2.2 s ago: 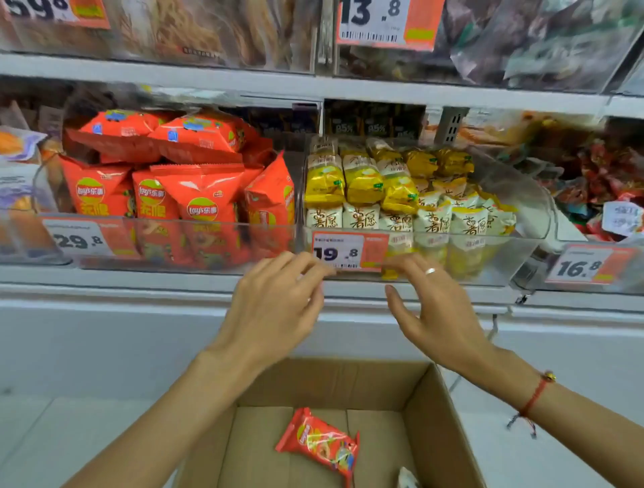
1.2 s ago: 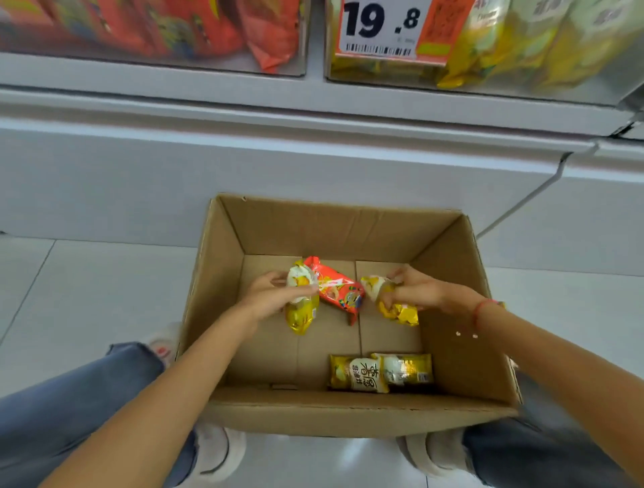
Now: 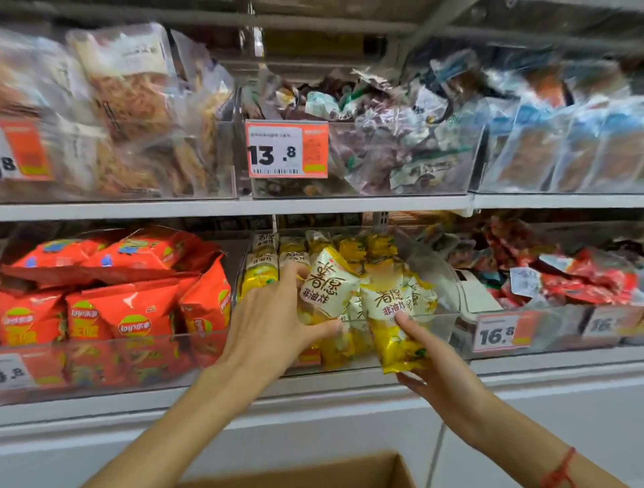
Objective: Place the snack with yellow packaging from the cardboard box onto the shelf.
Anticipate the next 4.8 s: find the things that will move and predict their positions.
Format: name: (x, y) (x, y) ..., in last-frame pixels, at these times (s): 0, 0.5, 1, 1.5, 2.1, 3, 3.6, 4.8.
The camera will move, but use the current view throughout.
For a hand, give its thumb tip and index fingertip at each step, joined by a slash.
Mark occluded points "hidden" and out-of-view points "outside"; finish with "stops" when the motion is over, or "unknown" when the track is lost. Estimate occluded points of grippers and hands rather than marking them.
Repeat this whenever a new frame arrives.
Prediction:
yellow and white snack pack: (326, 290) (367, 241) (361, 268) (352, 265) stops
yellow and white snack pack: (393, 324) (412, 263) (388, 264) (388, 262) (360, 269) hidden hidden (387, 262)
yellow and white snack pack: outside outside outside outside outside outside outside (264, 266)
yellow and white snack pack: outside outside outside outside outside outside outside (325, 319)
left hand: (351, 317)/(313, 263) (388, 242)/(340, 225) (370, 285)/(367, 244) (351, 283)/(338, 234) (317, 287)/(317, 258) outside outside (280, 263)/(246, 246)
right hand: (394, 319)/(382, 318) (408, 252)/(405, 267) (385, 248)/(400, 271) (388, 267)/(388, 242) (343, 274)/(343, 258) outside outside (337, 289)/(315, 301)

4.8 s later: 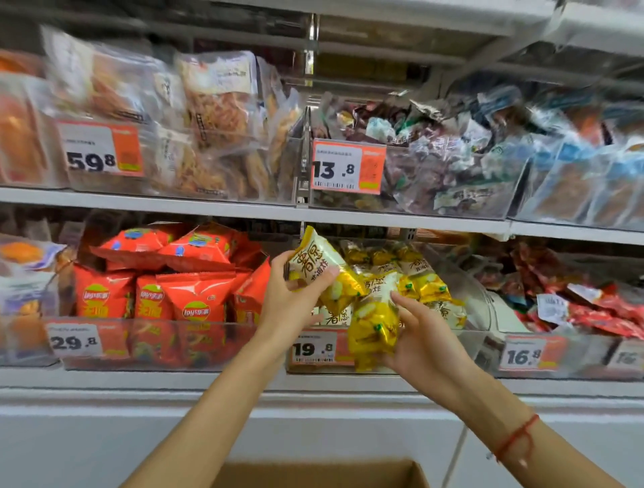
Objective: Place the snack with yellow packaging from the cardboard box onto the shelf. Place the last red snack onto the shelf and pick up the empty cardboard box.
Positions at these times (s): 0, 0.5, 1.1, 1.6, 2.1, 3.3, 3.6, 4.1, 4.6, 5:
yellow and white snack pack: (326, 270) (336, 293) (336, 307) (331, 306) (331, 304) (318, 308) stops
yellow and white snack pack: (374, 322) (402, 300) (388, 289) (393, 306) (385, 308) (384, 313) stops
left hand: (340, 268)/(304, 250) (354, 289)/(312, 266) (345, 317)/(341, 287) (338, 315)/(339, 278) (338, 310)/(337, 275) (331, 338)/(331, 302) (333, 344)/(333, 305) outside outside outside
right hand: (385, 296)/(360, 305) (388, 324)/(397, 294) (382, 311)/(390, 274) (400, 323)/(387, 288) (386, 305)/(376, 292) (376, 336)/(373, 304) (371, 342)/(370, 309) outside outside outside

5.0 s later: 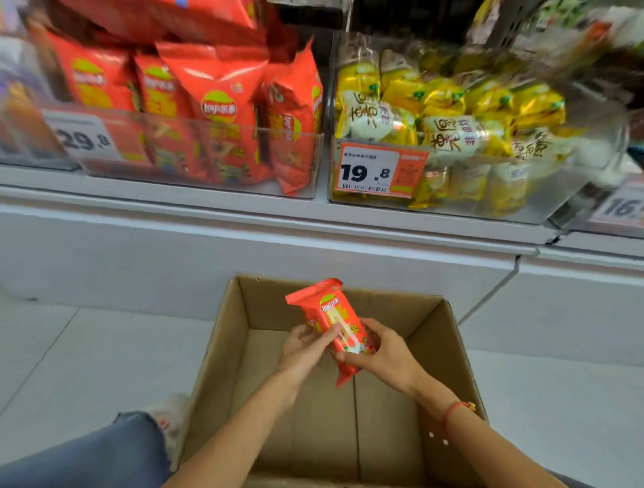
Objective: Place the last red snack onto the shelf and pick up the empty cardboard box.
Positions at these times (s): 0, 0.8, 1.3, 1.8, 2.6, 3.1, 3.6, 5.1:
red Lay's snack pack: (335, 324) hidden outside outside outside outside outside (287, 3)
left hand: (340, 332)/(326, 329) (193, 3)/outside (206, 19)/outside (201, 13)/outside (197, 15)/outside (187, 14)/outside (206, 30)/outside (218, 30)/outside
right hand: (335, 360)/(347, 328) (341, 75)/(361, 14) outside (274, 22)/outside (273, 40)/outside (282, 24)/outside (304, 50)/outside (296, 32)/outside

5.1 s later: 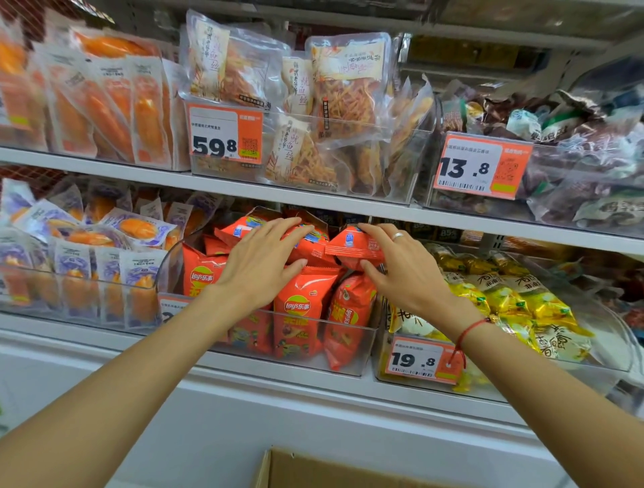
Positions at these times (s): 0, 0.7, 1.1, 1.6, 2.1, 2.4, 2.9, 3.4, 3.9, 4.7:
open cardboard box: (337, 473) (337, 473) (337, 473) (337, 473) (337, 473) (337, 473) outside outside hidden hidden
left hand: (307, 257)/(311, 218) (302, 254)/(308, 222) (301, 258)/(304, 216) (291, 263)/(295, 222) (315, 339)/(319, 322) (277, 469)/(267, 439) outside outside outside unknown
right hand: (360, 260)/(360, 221) (362, 256)/(362, 229) (356, 262)/(361, 220) (354, 270)/(351, 233) (415, 364)/(412, 329) outside/(474, 464) outside outside outside outside/(516, 402)

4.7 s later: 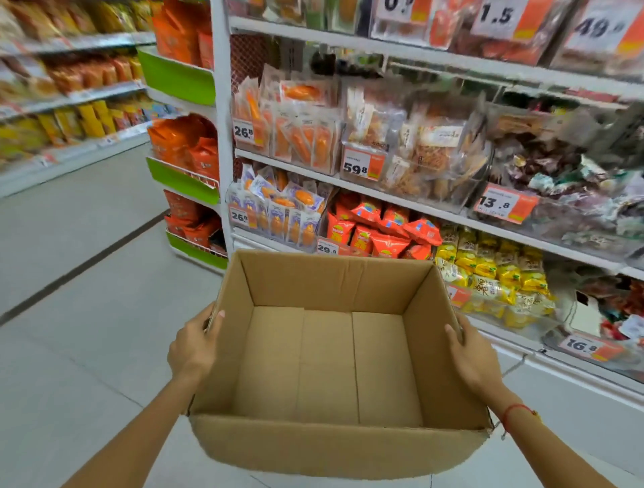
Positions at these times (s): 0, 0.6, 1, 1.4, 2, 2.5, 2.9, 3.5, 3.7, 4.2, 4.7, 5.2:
open cardboard box: (337, 360) (273, 233) (173, 189) outside outside outside outside outside outside outside outside outside
left hand: (222, 306)/(219, 298) (102, 226)/(103, 225) outside outside outside outside outside outside outside outside outside outside
right hand: (447, 321)/(448, 307) (418, 213)/(415, 202) (363, 172)/(359, 164) (233, 125)/(234, 122) (75, 59)/(82, 59) outside outside outside outside outside outside (9, 162)/(8, 159)

